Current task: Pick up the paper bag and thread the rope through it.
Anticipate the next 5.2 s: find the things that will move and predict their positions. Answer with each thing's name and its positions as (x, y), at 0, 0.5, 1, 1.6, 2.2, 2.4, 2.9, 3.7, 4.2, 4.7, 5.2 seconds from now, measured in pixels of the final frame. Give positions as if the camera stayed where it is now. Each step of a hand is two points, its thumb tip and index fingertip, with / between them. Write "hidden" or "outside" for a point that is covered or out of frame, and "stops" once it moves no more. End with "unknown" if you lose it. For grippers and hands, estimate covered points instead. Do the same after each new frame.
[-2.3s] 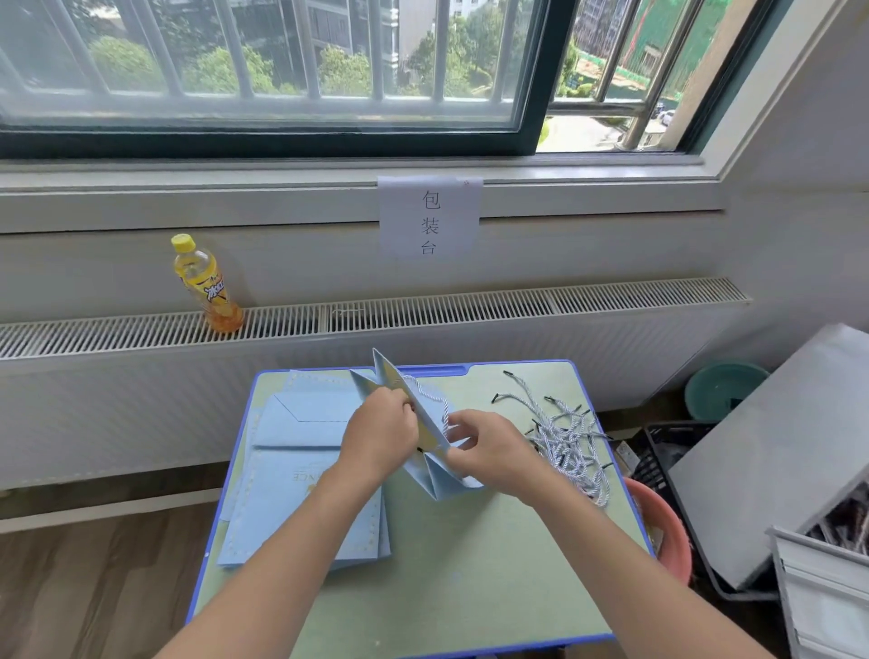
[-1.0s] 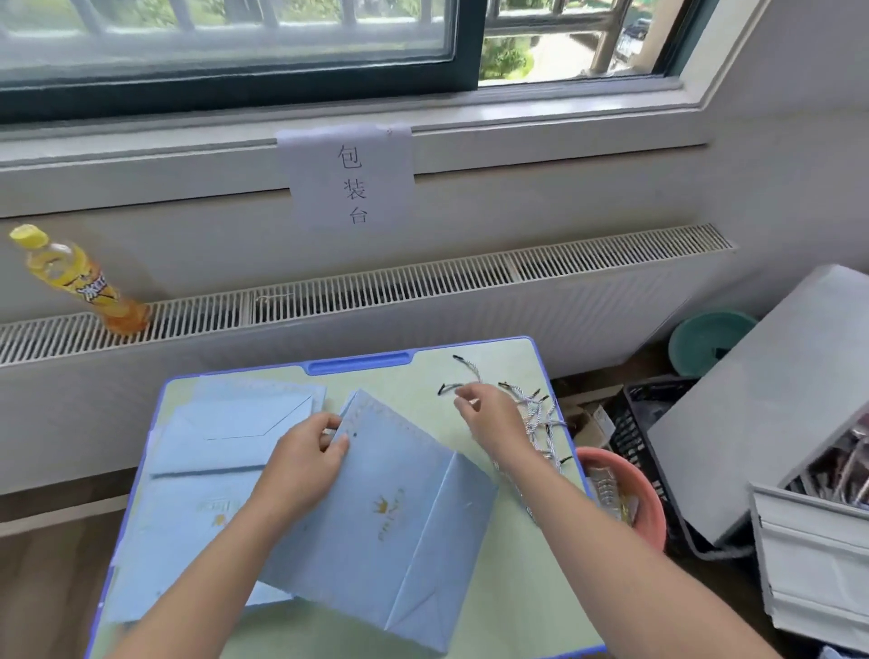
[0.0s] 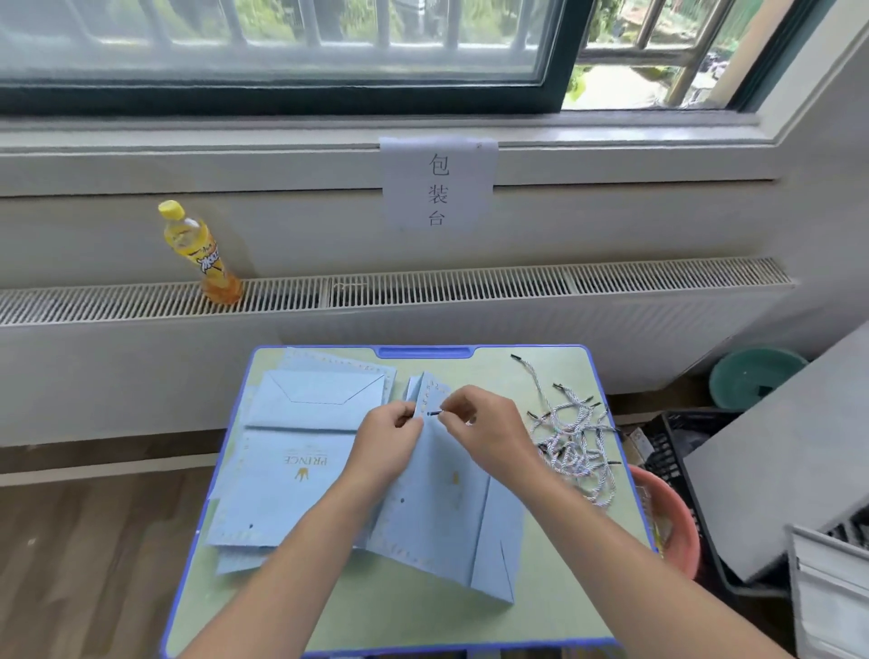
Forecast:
light blue paper bag: (445, 500) (447, 499) (466, 489) (481, 491) (481, 499) (470, 487) (472, 485) (456, 452) (461, 451) (461, 454) (471, 452)
silver twisted rope: (468, 424) (455, 420) (448, 409) (461, 414) (453, 444) (468, 441) (446, 427) (456, 416) (475, 431) (467, 434) (476, 429)
left hand: (413, 424)/(415, 437) (417, 420)/(431, 434) (430, 409)/(449, 409) (421, 428)/(430, 415) (433, 449)/(434, 435) (414, 440)/(416, 405) (443, 435)/(454, 443) (429, 453)/(416, 391) (432, 487)/(450, 435) (432, 485)/(443, 432) (439, 483)/(451, 429)
right hand: (447, 414)/(444, 410) (442, 409)/(435, 413) (443, 413)/(443, 396) (473, 409)/(480, 413) (465, 439)/(451, 430) (484, 451)/(476, 445) (445, 396)/(449, 402) (456, 466)/(456, 461) (461, 481)/(463, 478) (453, 481)/(451, 495) (449, 473)/(452, 478)

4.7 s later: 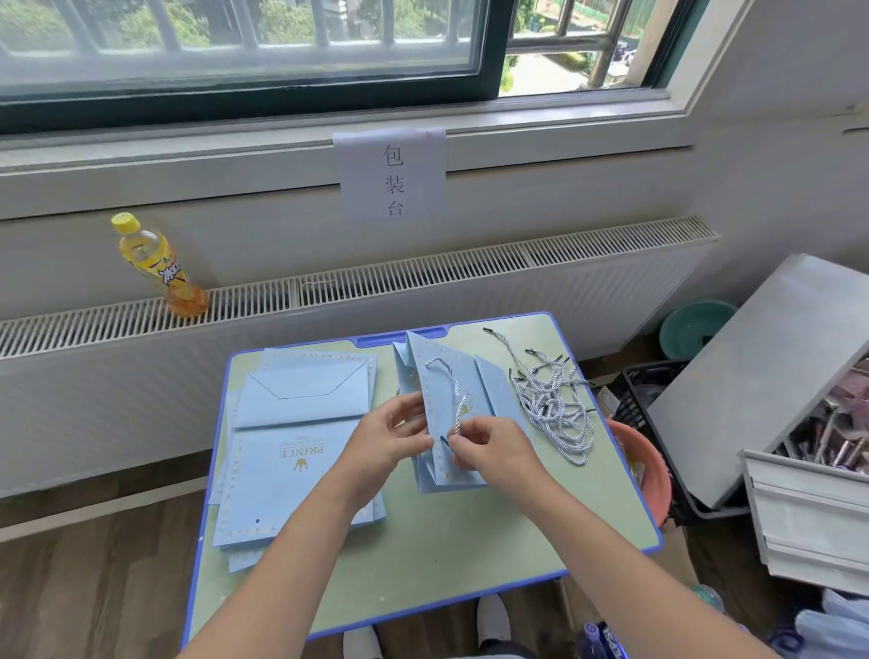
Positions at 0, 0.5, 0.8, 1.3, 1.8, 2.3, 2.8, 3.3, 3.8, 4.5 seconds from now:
light blue paper bag: (455, 412) (463, 409) (461, 410) (460, 407) (457, 413) (461, 414) (466, 434) (461, 437) (447, 415) (455, 406)
silver twisted rope: (458, 391) (466, 386) (463, 385) (461, 393) (467, 396) (461, 400) (468, 411) (469, 412) (453, 389) (458, 383)
left hand: (432, 443)/(435, 395) (439, 440)/(442, 390) (438, 434)/(436, 395) (440, 421)/(443, 405) (450, 439)/(447, 444) (429, 404)/(443, 398) (438, 410)/(428, 432) (441, 405)/(439, 419) (414, 385)/(415, 393) (421, 371)/(437, 356)
right hand: (450, 439)/(451, 450) (445, 433)/(449, 435) (445, 430)/(452, 439) (440, 437)/(455, 428) (457, 444)/(464, 426) (473, 445)/(468, 413) (456, 379)/(455, 372) (479, 382)/(472, 387) (434, 444)/(441, 441) (443, 376)/(442, 381)

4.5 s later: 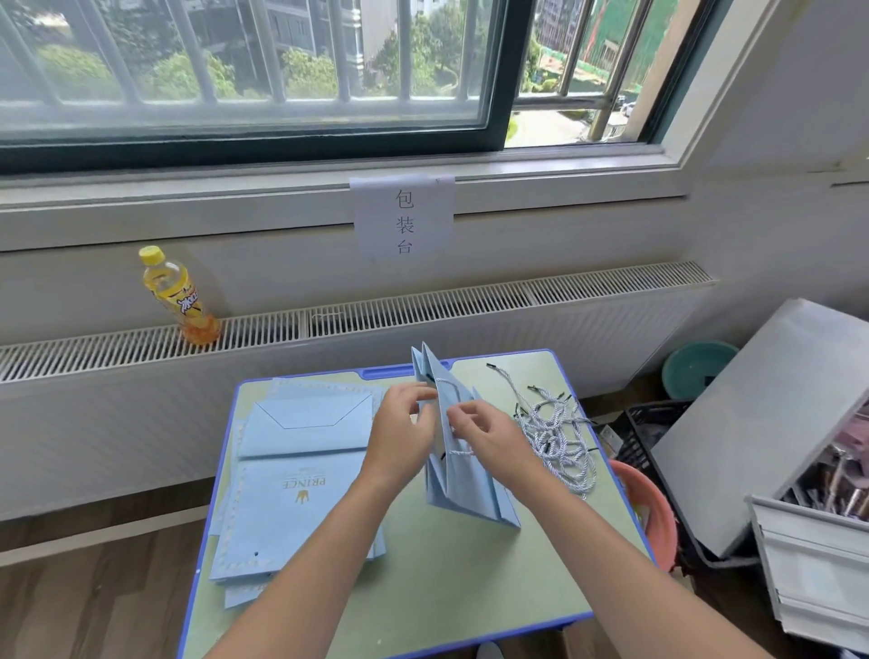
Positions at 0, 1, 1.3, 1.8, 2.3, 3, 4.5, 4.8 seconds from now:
light blue paper bag: (459, 442) (448, 438) (451, 440) (474, 415) (474, 420) (474, 421) (462, 492) (462, 492)
silver twisted rope: hidden (407, 416) (407, 417) (448, 425) (450, 422) (482, 428) (459, 477) (459, 477)
silver twisted rope: (462, 419) (474, 393) (481, 390) hidden hidden hidden hidden hidden
left hand: (426, 406)/(442, 392) (398, 395)/(407, 401) (392, 399)/(399, 396) (458, 433)/(454, 442) (444, 420)/(462, 392) (447, 359)/(441, 357) (460, 535)/(453, 503) (447, 484)/(433, 456)
right hand: (448, 411)/(446, 416) (477, 394)/(472, 394) (486, 390)/(481, 391) (506, 368)/(497, 363) (490, 371)/(484, 384) (514, 375)/(522, 364) (489, 506)/(480, 477) (482, 467)/(482, 437)

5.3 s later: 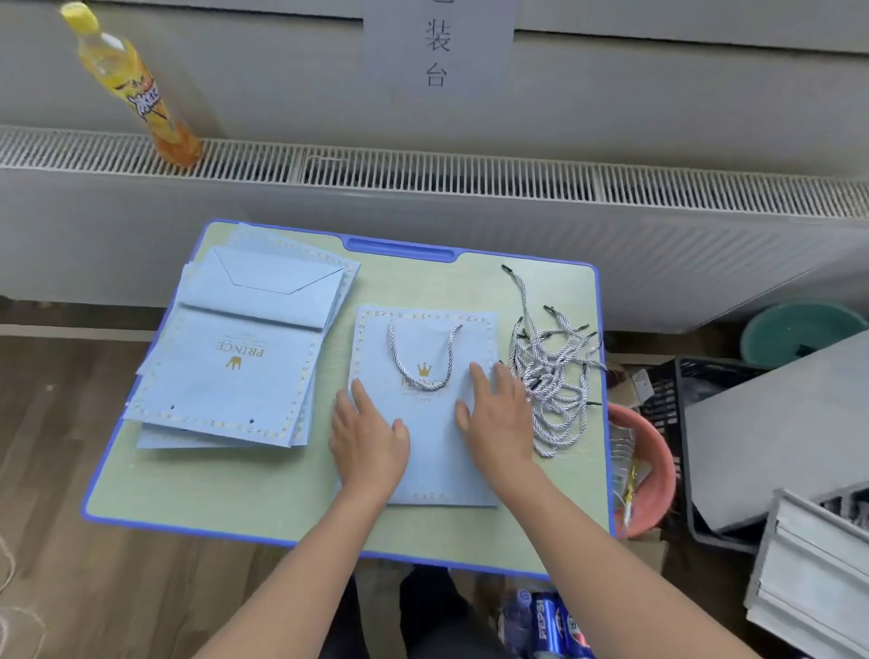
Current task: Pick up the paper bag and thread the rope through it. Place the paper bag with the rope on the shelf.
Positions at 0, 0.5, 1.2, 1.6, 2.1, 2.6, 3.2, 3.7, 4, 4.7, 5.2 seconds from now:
light blue paper bag: (424, 406) (400, 395) outside outside outside hidden hidden outside hidden hidden hidden
silver twisted rope: (424, 386) (422, 376) outside outside outside hidden hidden outside hidden hidden hidden
left hand: (396, 417)/(353, 378) (325, 377)/(327, 363) outside outside unknown
right hand: (460, 409)/(475, 371) (477, 386)/(487, 360) outside outside outside outside outside outside outside outside outside

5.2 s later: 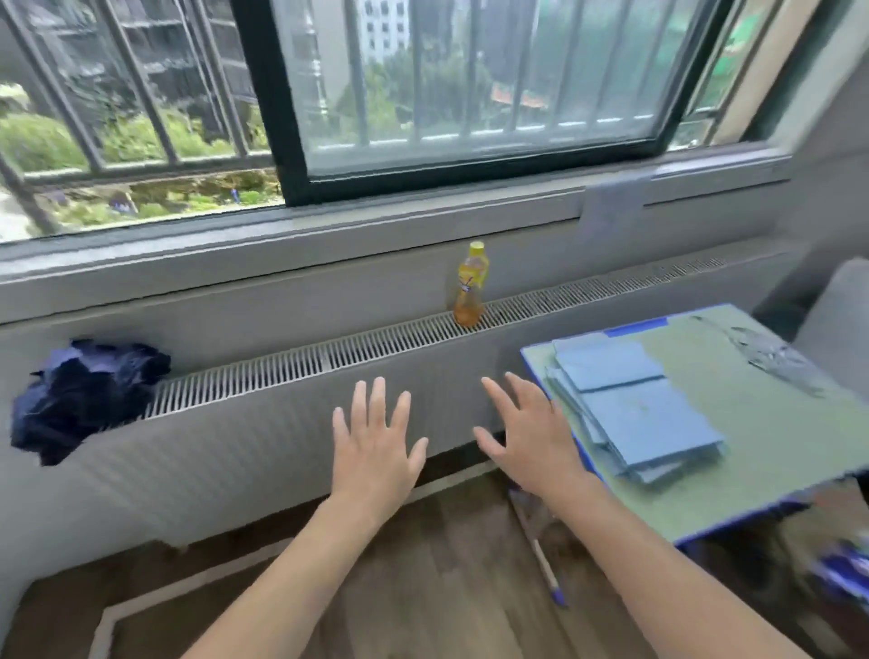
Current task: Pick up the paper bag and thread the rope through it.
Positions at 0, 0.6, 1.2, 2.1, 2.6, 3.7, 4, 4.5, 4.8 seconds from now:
light blue paper bag: (633, 398) (633, 398) (633, 398) (756, 330) (770, 316) (725, 377) (733, 377) (736, 381) (754, 365)
silver twisted rope: hidden (740, 338) (740, 338) (740, 338) (740, 338) (740, 338) (734, 328) (708, 331) (744, 317)
left hand: (426, 451)/(404, 402) (653, 443)/(632, 400) (669, 452)/(652, 433) (765, 311)/(777, 326) (810, 316)/(808, 314) (744, 340)/(747, 333) (722, 350)/(724, 340) (715, 346)/(723, 334) (744, 328)/(751, 311)
right hand: (481, 422)/(494, 372) (692, 422)/(707, 386) (732, 428)/(734, 401) (822, 297)/(821, 310) (835, 282)/(839, 293) (750, 335)/(732, 330) (728, 317)/(718, 315) (704, 323)/(698, 326) (740, 313)/(733, 311)

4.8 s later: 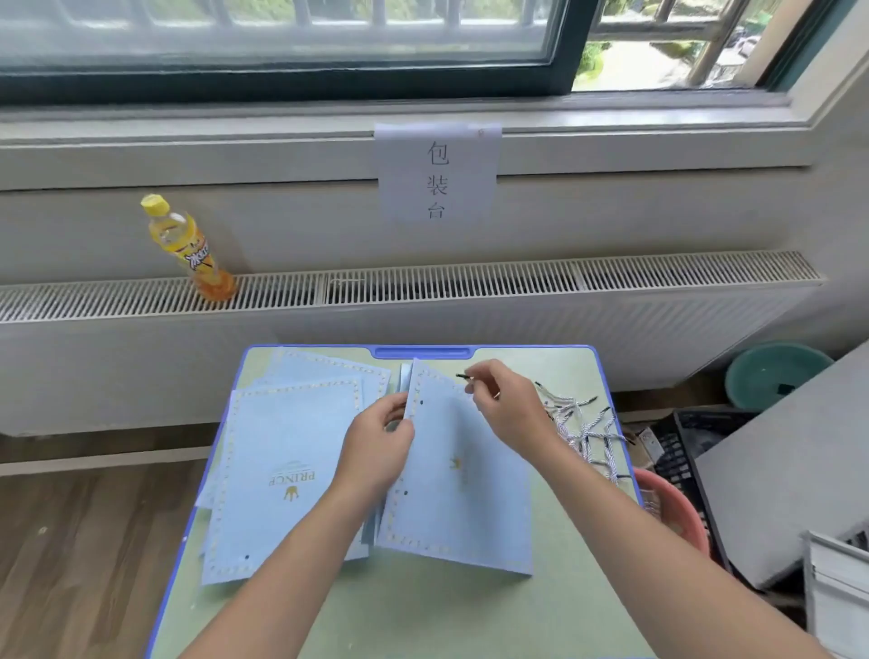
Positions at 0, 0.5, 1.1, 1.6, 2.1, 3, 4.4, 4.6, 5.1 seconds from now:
light blue paper bag: (458, 469) (443, 486) (439, 486) (449, 488) (463, 474) (462, 497) (454, 475) (448, 462) (429, 417)
silver twisted rope: (500, 391) (466, 416) (450, 420) (476, 457) (498, 439) (457, 431) (477, 445) (466, 433) (448, 408)
left hand: (407, 422)/(428, 399) (408, 427)/(435, 401) (401, 435)/(456, 421) (442, 398)/(441, 397) (454, 406)/(447, 421) (429, 461)/(438, 483) (397, 486)/(423, 453) (389, 471)/(409, 440) (392, 447)/(401, 412)
right hand: (482, 386)/(467, 381) (438, 414)/(429, 409) (421, 418)/(432, 421) (463, 434)/(442, 421) (487, 417)/(479, 407) (460, 416)/(461, 416) (423, 495)/(432, 500) (414, 487)/(421, 494) (400, 462)/(414, 460)

